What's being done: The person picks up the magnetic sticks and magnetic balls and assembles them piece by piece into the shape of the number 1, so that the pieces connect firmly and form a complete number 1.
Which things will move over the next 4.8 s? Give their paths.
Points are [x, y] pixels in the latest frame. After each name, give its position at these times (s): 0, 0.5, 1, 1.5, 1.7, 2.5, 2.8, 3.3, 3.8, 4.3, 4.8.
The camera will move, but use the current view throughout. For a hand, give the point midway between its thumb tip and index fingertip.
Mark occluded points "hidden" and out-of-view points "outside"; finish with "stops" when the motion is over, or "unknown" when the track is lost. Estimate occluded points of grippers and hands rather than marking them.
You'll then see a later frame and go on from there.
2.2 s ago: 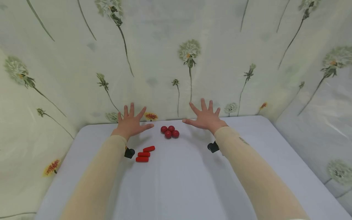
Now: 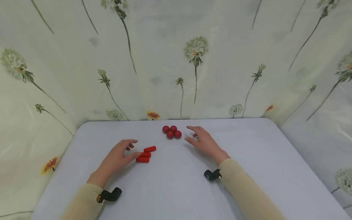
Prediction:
red magnetic ball: [178, 134] [178, 134] [178, 134] [178, 134] [178, 134] [181, 136] [186, 139] stops
left hand: [147, 146] [147, 154] [147, 157] [148, 160] stops
right hand: [192, 132] [191, 133] [191, 133] [188, 132] [186, 132] [187, 135] [190, 138] [192, 138] stops

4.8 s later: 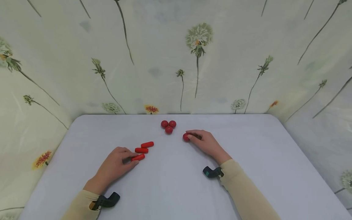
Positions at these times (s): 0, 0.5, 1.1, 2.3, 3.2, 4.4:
red magnetic stick: [138, 158] [144, 156] [157, 157] [180, 144] [183, 142] [183, 143]
left hand: [146, 157] [152, 157] [165, 157] [187, 144] stops

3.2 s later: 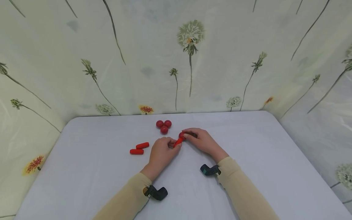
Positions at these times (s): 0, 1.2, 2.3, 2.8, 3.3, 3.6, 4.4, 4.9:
left hand: [185, 143] [185, 144] [184, 141] [171, 133] [163, 130] [162, 127] [166, 122] [168, 124]

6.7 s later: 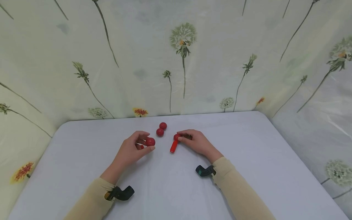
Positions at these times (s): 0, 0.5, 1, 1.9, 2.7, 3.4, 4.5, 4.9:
red magnetic ball: [150, 142] [158, 156] [161, 161] [165, 160] [169, 157] stops
left hand: [160, 141] [168, 154] [171, 160] [175, 159] [179, 157] stops

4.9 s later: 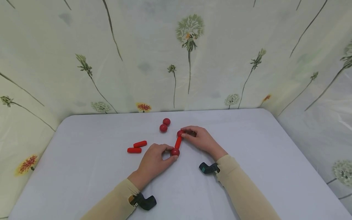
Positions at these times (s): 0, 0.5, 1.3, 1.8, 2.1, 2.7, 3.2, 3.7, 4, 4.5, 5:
red magnetic stick: [134, 150] [134, 150] [134, 150] [134, 150] [134, 150] [134, 151] [136, 153] [136, 154] [136, 154] [144, 156] [152, 160]
left hand: [182, 152] [182, 151] [170, 148] [154, 148] [148, 148] [146, 150] [146, 151] [146, 151] [147, 152] [154, 154] [162, 157]

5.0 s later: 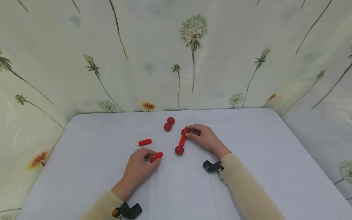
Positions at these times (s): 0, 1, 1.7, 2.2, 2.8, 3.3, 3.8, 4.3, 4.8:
red magnetic stick: [157, 157] [168, 159] [173, 159] stops
left hand: [166, 155] [177, 156] [180, 156] stops

